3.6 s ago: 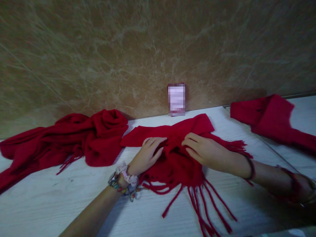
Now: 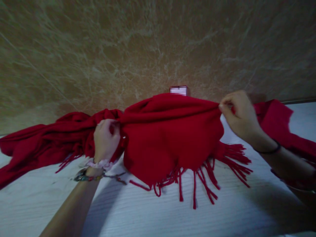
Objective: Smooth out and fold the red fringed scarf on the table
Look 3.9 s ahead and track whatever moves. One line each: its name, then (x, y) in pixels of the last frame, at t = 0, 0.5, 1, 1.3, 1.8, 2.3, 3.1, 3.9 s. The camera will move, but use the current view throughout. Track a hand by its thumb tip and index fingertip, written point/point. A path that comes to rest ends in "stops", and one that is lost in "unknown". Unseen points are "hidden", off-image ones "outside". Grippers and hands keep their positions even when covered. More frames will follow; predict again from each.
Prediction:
red fringed scarf: (172, 137) (175, 156) (177, 155) (177, 156) (176, 156) (181, 150) (183, 167) (182, 156)
left hand: (119, 126)/(122, 125) (145, 138)/(145, 138) (154, 138)/(156, 133) (155, 138)/(156, 136) (155, 139)/(156, 137) (131, 127)/(133, 124) (163, 147)/(163, 137) (126, 126)/(128, 122)
right hand: (219, 108)/(216, 110) (199, 134)/(195, 133) (190, 136)/(185, 134) (188, 142)/(187, 144) (191, 140)/(187, 137) (217, 111)/(211, 112) (189, 142)/(183, 133) (217, 108)/(214, 108)

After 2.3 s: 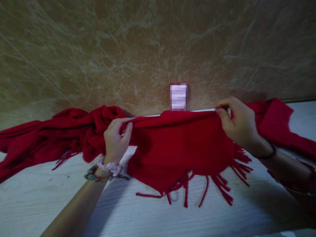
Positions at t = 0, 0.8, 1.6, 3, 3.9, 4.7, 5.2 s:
red fringed scarf: (180, 147) (181, 165) (181, 154) (183, 166) stops
left hand: (129, 124)/(131, 121) (162, 144)/(162, 135) (124, 123)/(126, 119) (157, 142)/(161, 139) (152, 141)/(157, 139) (155, 136)/(157, 135) (154, 144)/(155, 146)
right hand: (218, 109)/(211, 110) (188, 140)/(183, 131) (218, 106)/(214, 106) (188, 137)/(185, 138) (191, 134)/(189, 133) (192, 131)/(189, 132) (191, 143)/(191, 146)

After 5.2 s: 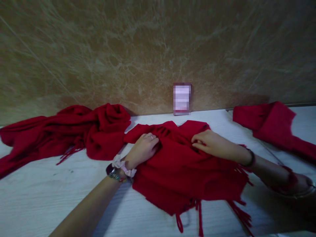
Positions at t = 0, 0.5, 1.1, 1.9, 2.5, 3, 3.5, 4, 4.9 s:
left hand: (157, 143)/(157, 145) (163, 141)/(166, 131) (151, 133)/(155, 131) (162, 141)/(164, 132) (157, 136)/(159, 135) (157, 142)/(158, 144) (162, 142)/(166, 132) (160, 141)/(165, 137) (157, 139)/(159, 141)
right hand: (194, 143)/(194, 146) (186, 145)/(182, 138) (201, 126)/(198, 127) (187, 144)/(182, 134) (192, 135)/(189, 136) (197, 139)/(196, 141) (187, 144)/(181, 134) (189, 139)/(186, 139) (204, 133)/(202, 137)

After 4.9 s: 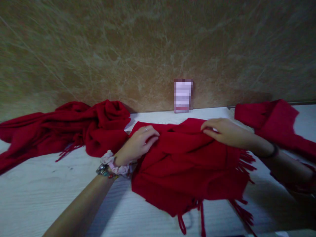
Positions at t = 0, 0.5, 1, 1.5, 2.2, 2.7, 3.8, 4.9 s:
left hand: (157, 137)/(159, 139) (164, 141)/(166, 132) (160, 136)/(162, 135) (163, 138)/(162, 131) (161, 141)/(162, 136) (144, 127)/(145, 126) (147, 128)/(150, 126) (155, 131)/(154, 132)
right hand: (205, 132)/(203, 136) (189, 140)/(185, 133) (194, 133)/(192, 135) (199, 126)/(198, 128) (201, 124)/(199, 126) (212, 113)/(210, 116) (212, 112)/(208, 113) (203, 121)/(199, 124)

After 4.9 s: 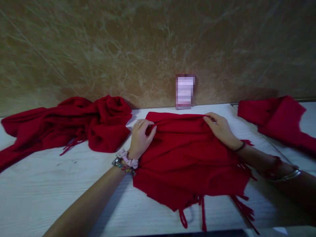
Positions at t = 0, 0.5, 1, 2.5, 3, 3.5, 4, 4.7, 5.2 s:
red fringed scarf: (187, 158) (184, 156) (185, 159) (187, 161) (193, 157) (191, 160) (194, 157) (194, 163) (193, 161)
left hand: (156, 127)/(155, 127) (155, 129)/(155, 130) (153, 141)/(157, 135) (159, 139)/(163, 135) (157, 144)/(160, 140) (168, 144)/(166, 134) (159, 144)/(161, 143) (168, 147)/(170, 151) (167, 148)/(169, 144)
right hand: (204, 117)/(201, 120) (202, 123)/(195, 118) (203, 126)/(197, 123) (191, 129)/(188, 128) (214, 122)/(211, 123) (194, 131)/(188, 126) (217, 113)/(210, 112) (195, 132)/(188, 124) (206, 121)/(200, 121)

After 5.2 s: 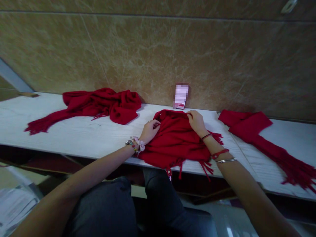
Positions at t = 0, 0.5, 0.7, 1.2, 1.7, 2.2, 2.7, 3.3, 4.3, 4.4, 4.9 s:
left hand: (159, 126)/(161, 125) (153, 123)/(153, 123) (155, 123)/(156, 123) (159, 124)/(159, 121) (154, 124)/(157, 123) (154, 124)/(156, 125) (150, 120)/(151, 126) (154, 125)/(157, 124) (152, 118)/(156, 122) (155, 119)/(160, 123) (161, 128)/(163, 123)

